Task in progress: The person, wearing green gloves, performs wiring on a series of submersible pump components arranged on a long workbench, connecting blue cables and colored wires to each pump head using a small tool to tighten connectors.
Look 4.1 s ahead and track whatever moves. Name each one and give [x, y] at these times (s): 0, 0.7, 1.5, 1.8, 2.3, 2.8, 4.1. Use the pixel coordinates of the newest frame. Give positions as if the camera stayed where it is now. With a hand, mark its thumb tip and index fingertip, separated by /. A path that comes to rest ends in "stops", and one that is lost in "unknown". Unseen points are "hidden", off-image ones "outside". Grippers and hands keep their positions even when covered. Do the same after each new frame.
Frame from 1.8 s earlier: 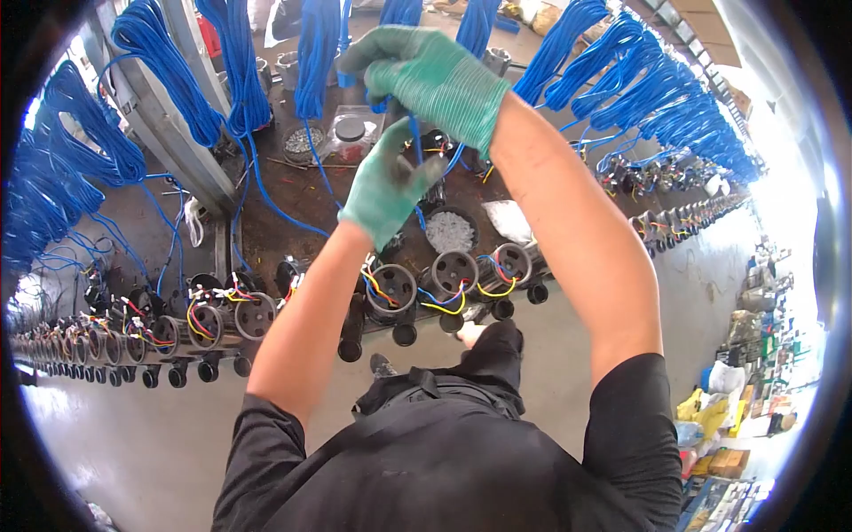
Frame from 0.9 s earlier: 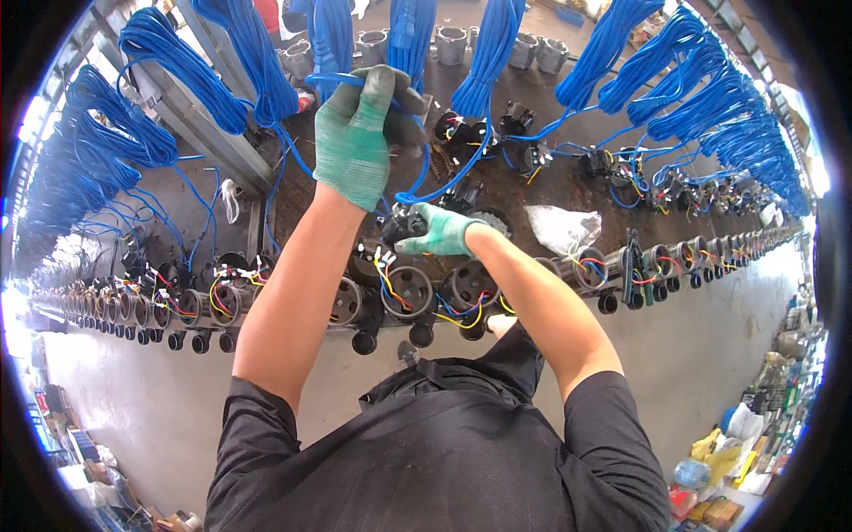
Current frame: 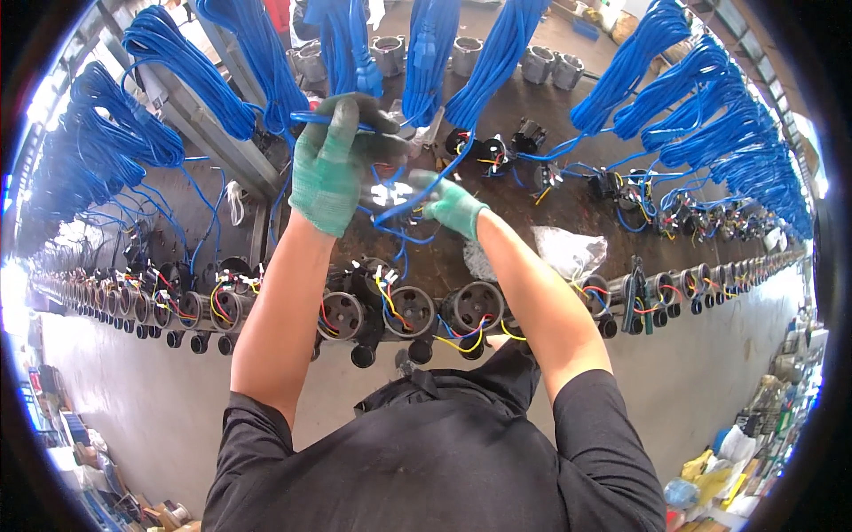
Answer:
black pump cap with colored wires: hidden [372, 193] [446, 289] [436, 271] [498, 241] [442, 269] [434, 304]
black pump cap with colored wires: [397, 196] [512, 165] [503, 172] stops
blue power cable: [326, 121] [269, 127] [553, 174] [518, 154] [359, 235] [332, 231] [332, 231]
left hand: [342, 100]/[369, 99] [260, 101]/[315, 84] outside/[541, 4] outside [338, 207]/[344, 206] [437, 276]/[431, 236] [423, 294]/[428, 266]
right hand: [419, 212]/[403, 182] [490, 196]/[491, 183] [498, 265]/[495, 237] [468, 241]/[448, 245] [480, 271]/[481, 258] [435, 312]/[432, 298] [420, 262]/[421, 259]

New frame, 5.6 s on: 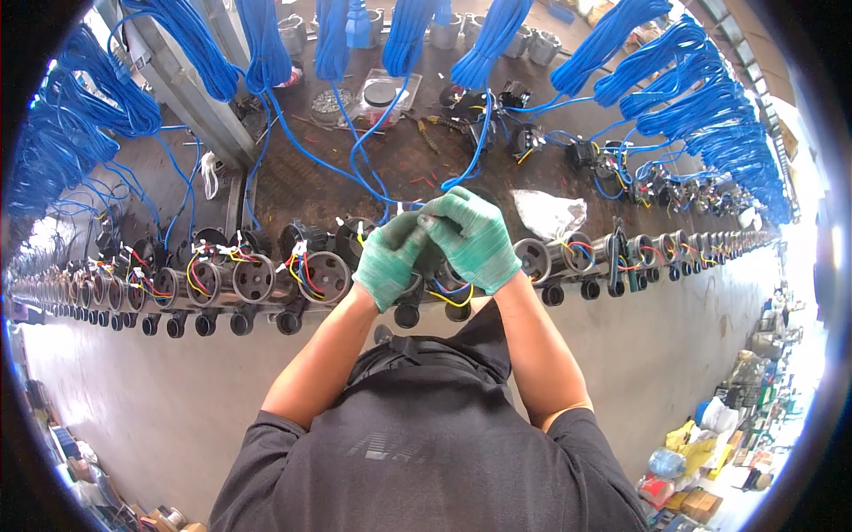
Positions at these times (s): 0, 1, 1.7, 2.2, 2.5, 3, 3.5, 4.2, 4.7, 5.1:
black pump cap with colored wires: [423, 246] [420, 218] [433, 227] stops
left hand: [426, 230]/[432, 216] [442, 246]/[451, 236] [456, 257]/[459, 245] [456, 262]/[459, 250] [456, 264]/[462, 253] [454, 265]/[460, 254] stops
right hand: [428, 221]/[428, 213] [515, 284]/[514, 281] [485, 262]/[478, 248] [476, 258]/[479, 254] [474, 259]/[471, 267] [478, 270]/[476, 256] [477, 262]/[468, 272] [469, 259]/[467, 275] [491, 218]/[485, 216] [484, 219]/[481, 217]

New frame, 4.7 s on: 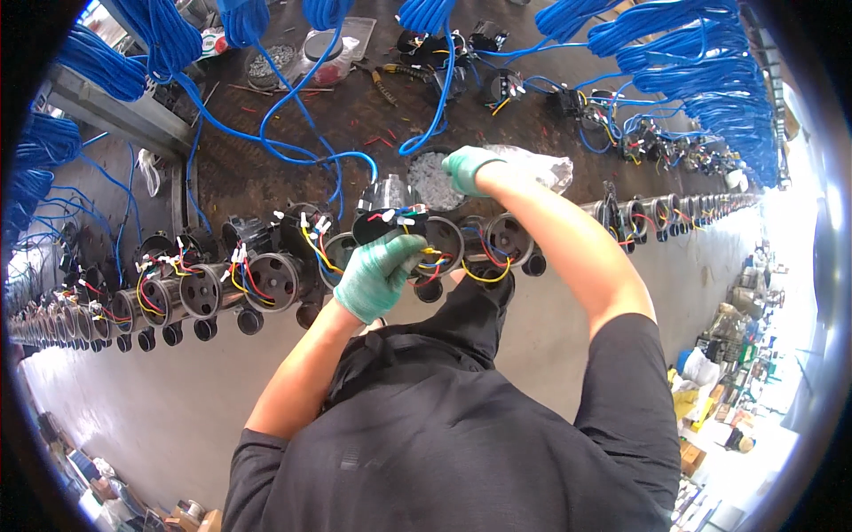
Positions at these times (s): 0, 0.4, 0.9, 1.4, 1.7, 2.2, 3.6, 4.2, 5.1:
dark-handled crimping pliers: [612, 215] [612, 215] [612, 215] [612, 215] [612, 215] [612, 215] [489, 268] [442, 272] [570, 214]
small white crimp connector: hidden hidden [465, 170] [446, 243] [447, 244] [428, 245] stops
right hand: [462, 180]/[455, 177] [454, 178]/[450, 176] [468, 179]/[468, 172] [457, 252]/[449, 234] [448, 252]/[448, 235] [434, 245]/[439, 236] [493, 294]/[509, 238] [438, 301]/[449, 249] [557, 211]/[579, 184]

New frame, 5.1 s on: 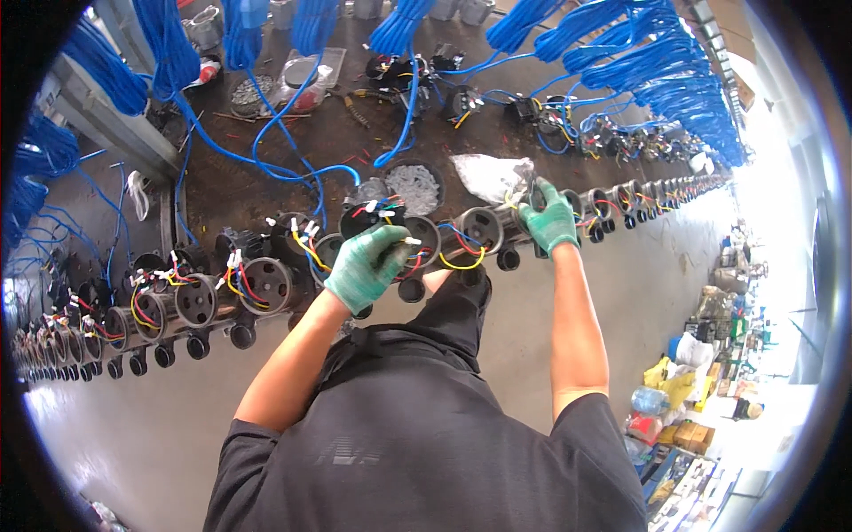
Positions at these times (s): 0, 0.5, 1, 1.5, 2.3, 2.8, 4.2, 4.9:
small white crimp connector: [414, 241] [414, 242] [395, 245] [395, 247] [396, 251] [386, 241] [376, 238] [388, 240]
left hand: [405, 249]/[407, 234] [408, 251]/[407, 236] [404, 244]/[396, 232] [396, 237]/[404, 218] [395, 250]/[399, 229] [396, 240]/[399, 229] [390, 230]/[394, 224] [397, 234]/[401, 227]
right hand: [523, 205]/[540, 179] [429, 213]/[434, 180] [412, 210]/[413, 208] [405, 241]/[410, 238] [408, 237]/[406, 243] [411, 242]/[413, 240] [429, 261]/[425, 260] [404, 249]/[414, 251]

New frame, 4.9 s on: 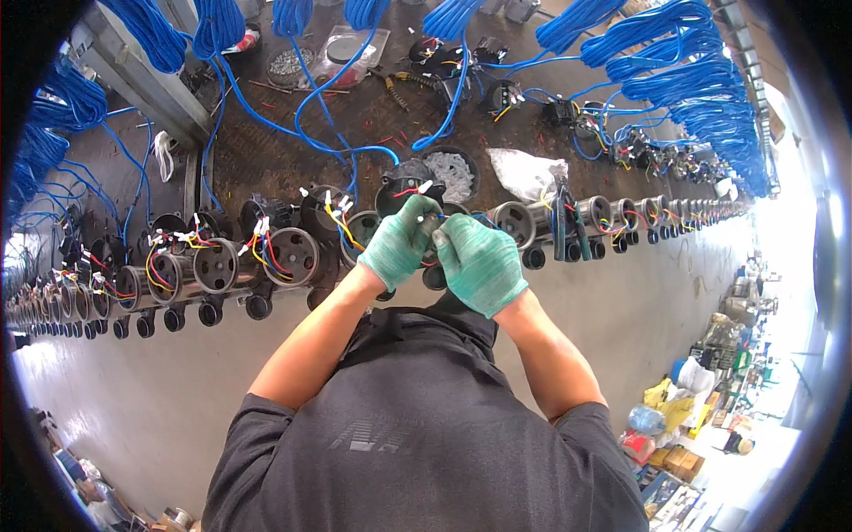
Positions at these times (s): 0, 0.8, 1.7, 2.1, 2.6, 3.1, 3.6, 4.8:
right hand: [439, 234]/[449, 238] [600, 177]/[590, 164] [460, 240]/[449, 227] [459, 222]/[455, 213] [458, 226]/[450, 231] [455, 227]/[451, 219] [462, 226]/[448, 207] [449, 224]/[451, 225]

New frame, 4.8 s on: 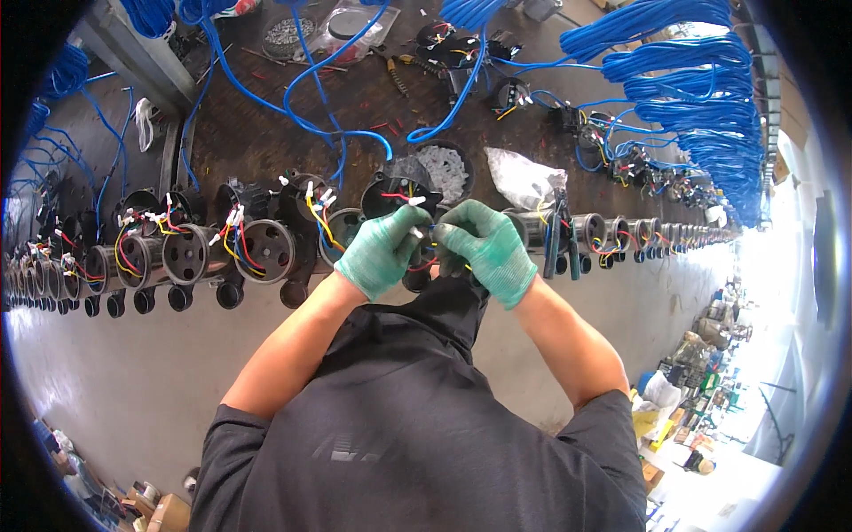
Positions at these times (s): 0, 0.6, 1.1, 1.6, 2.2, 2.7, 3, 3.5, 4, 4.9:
dark-handled crimping pliers: [560, 234] [560, 234] [560, 234] [560, 234] [560, 234] [561, 226] [560, 228] [459, 255] [439, 248] [607, 223]
small white crimp connector: hidden hidden [449, 154] [461, 220] [431, 224] stops
right hand: [439, 231]/[441, 232] [449, 181]/[444, 181] [468, 168]/[456, 156] [461, 229]/[465, 217] [436, 226]/[441, 219] [546, 227]/[567, 208] [541, 254]/[578, 210] [456, 284]/[471, 232] [431, 277]/[447, 229] [589, 222]/[608, 199]

